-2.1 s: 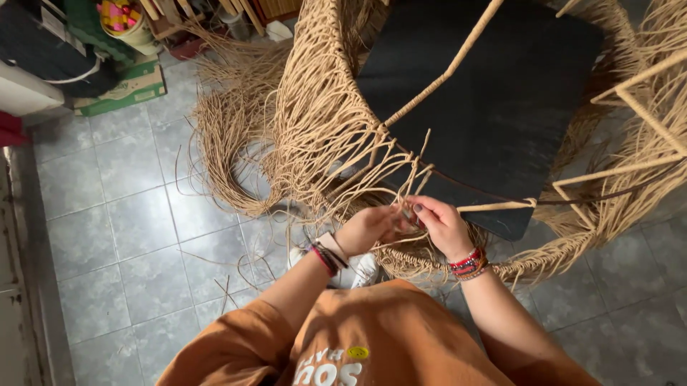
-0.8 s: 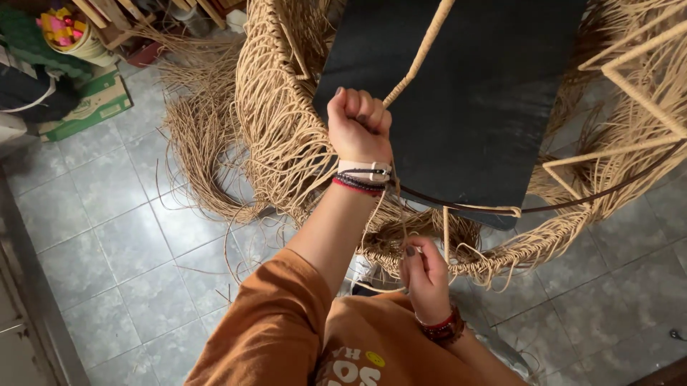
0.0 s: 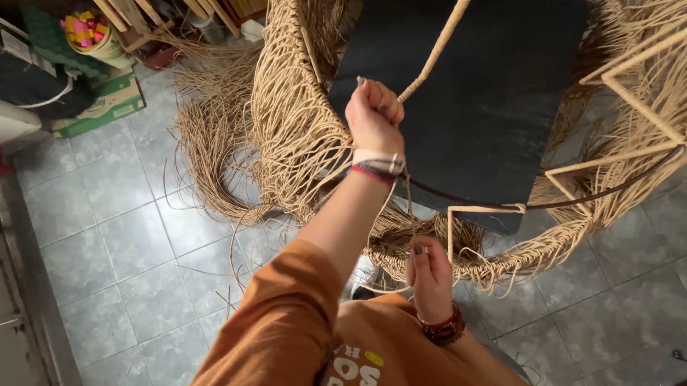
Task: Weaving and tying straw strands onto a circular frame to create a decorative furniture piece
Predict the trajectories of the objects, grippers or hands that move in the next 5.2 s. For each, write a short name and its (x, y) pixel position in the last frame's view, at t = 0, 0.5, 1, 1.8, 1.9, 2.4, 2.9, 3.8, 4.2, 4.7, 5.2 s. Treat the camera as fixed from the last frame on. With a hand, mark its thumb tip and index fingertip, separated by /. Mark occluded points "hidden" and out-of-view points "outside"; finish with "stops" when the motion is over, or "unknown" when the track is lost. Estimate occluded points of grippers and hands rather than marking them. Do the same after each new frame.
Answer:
round woven straw frame: (469, 118) (470, 115) (472, 108) (462, 115) (464, 115) (506, 263) stops
tan straw strand: (411, 210) (392, 223) (395, 198) (365, 199) (365, 199) hidden hidden hidden hidden hidden hidden
left hand: (364, 89)/(370, 117) (366, 235)/(386, 251) (378, 217)/(389, 234) (278, 235)/(288, 238) (287, 230)/(292, 229) (419, 348)/(416, 357) outside outside outside outside outside
right hand: (417, 249)/(404, 250) (384, 272)/(384, 277) (416, 186)/(413, 178) (389, 173)/(393, 166) (391, 188)/(396, 162) (419, 371)/(445, 356) outside outside outside outside outside

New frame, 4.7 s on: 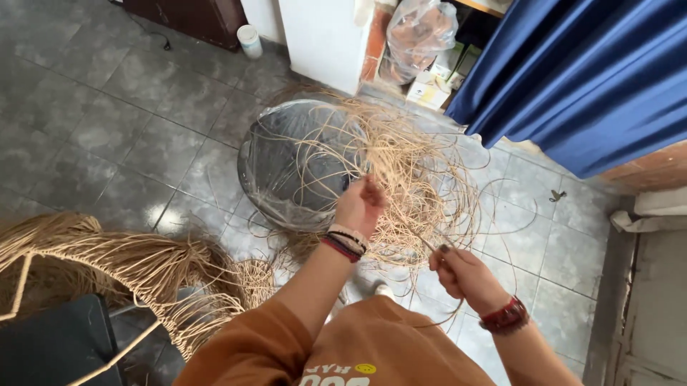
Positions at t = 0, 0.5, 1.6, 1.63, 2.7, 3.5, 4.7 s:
tan straw strand: (416, 234) (429, 203) (435, 238) (436, 234) (470, 195) (437, 207) (479, 194)
left hand: (370, 179)/(376, 177) (421, 254)/(430, 252) (409, 173)/(420, 174) (416, 177)/(426, 179) (383, 218)/(388, 202) (440, 187)/(435, 182) (436, 210)/(443, 209)
right hand: (440, 246)/(431, 263) (435, 200)/(426, 212) (467, 254)/(448, 249) (461, 245)/(443, 241) (506, 194)/(498, 194) (454, 224)/(440, 226) (509, 202)/(497, 205)

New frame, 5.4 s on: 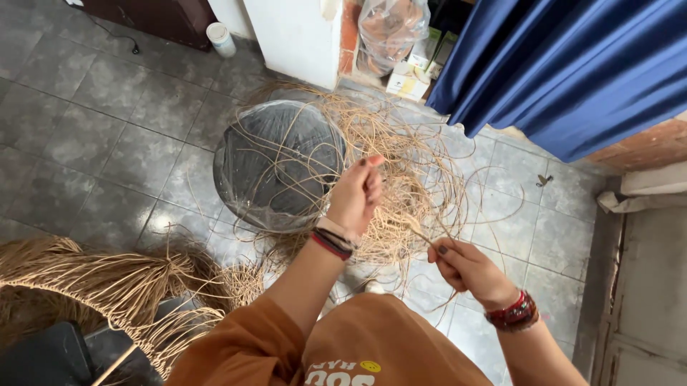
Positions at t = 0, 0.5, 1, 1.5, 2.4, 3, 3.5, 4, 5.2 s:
tan straw strand: (419, 232) (436, 213) (420, 219) (436, 208) (444, 236) (445, 231) (445, 243) (443, 230) (447, 246)
left hand: (367, 162)/(388, 160) (412, 250)/(408, 250) (417, 189)/(419, 193) (434, 225)/(440, 235) (385, 159)/(392, 159) (404, 173)/(414, 177) (407, 192)/(420, 196) (397, 220)/(412, 233) (414, 205)/(428, 202)
right hand: (440, 248)/(427, 256) (448, 192)/(430, 198) (425, 227)/(411, 230) (439, 216)/(443, 227) (464, 248)/(456, 268) (468, 253)/(450, 259) (453, 248)/(439, 259) (476, 241)/(462, 231) (474, 275)/(463, 270)

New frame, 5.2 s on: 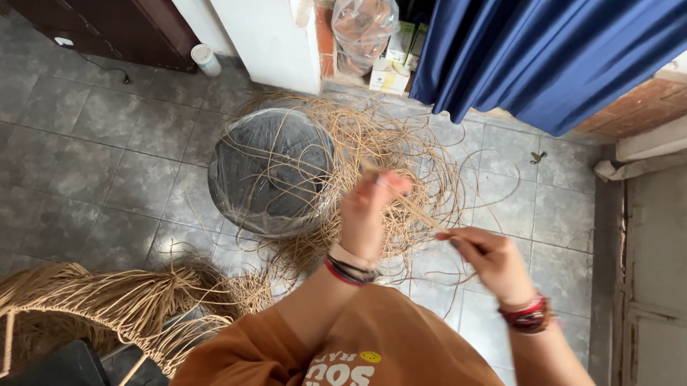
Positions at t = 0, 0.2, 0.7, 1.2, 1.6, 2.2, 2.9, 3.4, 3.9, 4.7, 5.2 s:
round woven straw frame: (86, 348) (86, 348) (86, 348) (86, 348) (86, 348) (86, 348) (86, 348) (86, 348) (86, 348) (86, 348) outside
tan straw strand: (421, 216) (440, 222) (461, 209) (380, 218) (300, 301) outside outside outside outside outside outside
left hand: (382, 178)/(396, 175) (360, 177)/(367, 186) (366, 217)/(369, 217) (331, 265)/(341, 250) (314, 324)/(273, 297) outside outside outside outside outside outside
right hand: (452, 241)/(441, 238) (499, 244)/(489, 242) (538, 225)/(537, 244) (416, 213)/(429, 218) (303, 306)/(304, 303) outside outside outside outside outside outside

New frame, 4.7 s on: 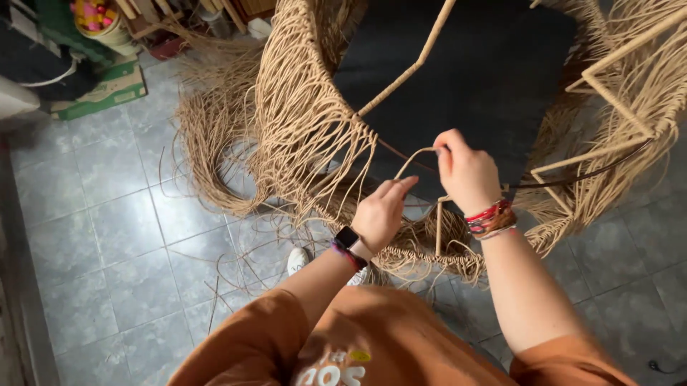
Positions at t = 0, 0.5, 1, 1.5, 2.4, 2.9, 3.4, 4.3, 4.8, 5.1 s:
round woven straw frame: (467, 107) (465, 98) (466, 95) (476, 93) (475, 101) (466, 107) (469, 112) (469, 110) (468, 109) (468, 103)
tan straw strand: (413, 157) (416, 160) (415, 165) (424, 183) (412, 189) (405, 198) (405, 202) (409, 203) (406, 201) (404, 198)
left hand: (401, 196)/(421, 178) (413, 187)/(418, 162) (413, 164)/(414, 144) (409, 227)/(415, 222) (410, 225)/(404, 218) (401, 227)/(407, 223) (396, 226)/(402, 229) (398, 283)/(399, 293) (414, 231)/(418, 237) (410, 216)/(411, 220)
right hand: (440, 150)/(438, 145) (439, 158)/(439, 164) (432, 159)/(433, 148) (420, 223)/(408, 212) (420, 206)/(414, 206) (415, 210)/(406, 198) (421, 206)/(411, 198) (415, 208)/(404, 195) (410, 206)/(398, 194) (408, 206)/(398, 192)

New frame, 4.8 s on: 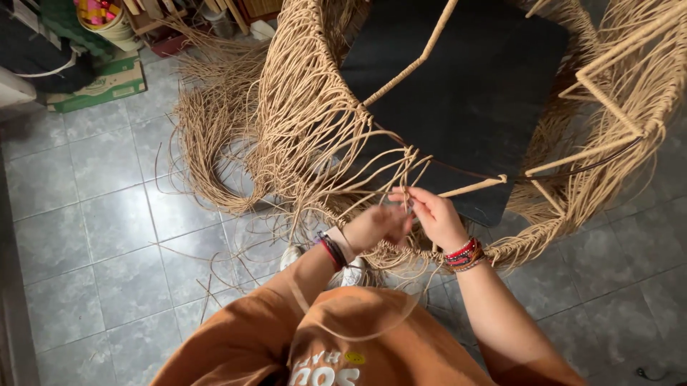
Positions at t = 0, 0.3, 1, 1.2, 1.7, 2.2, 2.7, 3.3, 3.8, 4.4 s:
round woven straw frame: (467, 102) (467, 96) (465, 92) (468, 91) (469, 88) (467, 85) (467, 84) (464, 71) (468, 79) (459, 80)
tan straw strand: (406, 193) (404, 190) (402, 189) (397, 185) (399, 186) (398, 183) (392, 177) (383, 147) (385, 157) (383, 171)
left hand: (413, 222)/(416, 228) (410, 208)/(410, 212) (391, 248)/(387, 252) (400, 227)/(395, 236) (377, 269)/(372, 276) (400, 233)/(402, 232) (355, 255)/(352, 243) (370, 118)/(382, 140) (383, 62)/(382, 79) (381, 200)/(374, 217)
right hand: (410, 197)/(398, 186) (407, 197)/(398, 184) (407, 201)/(394, 189) (404, 197)/(394, 186) (407, 197)/(392, 188) (401, 194)/(389, 183) (396, 189)/(382, 178) (387, 170)/(381, 158) (394, 198)/(383, 199) (385, 218)/(387, 219)

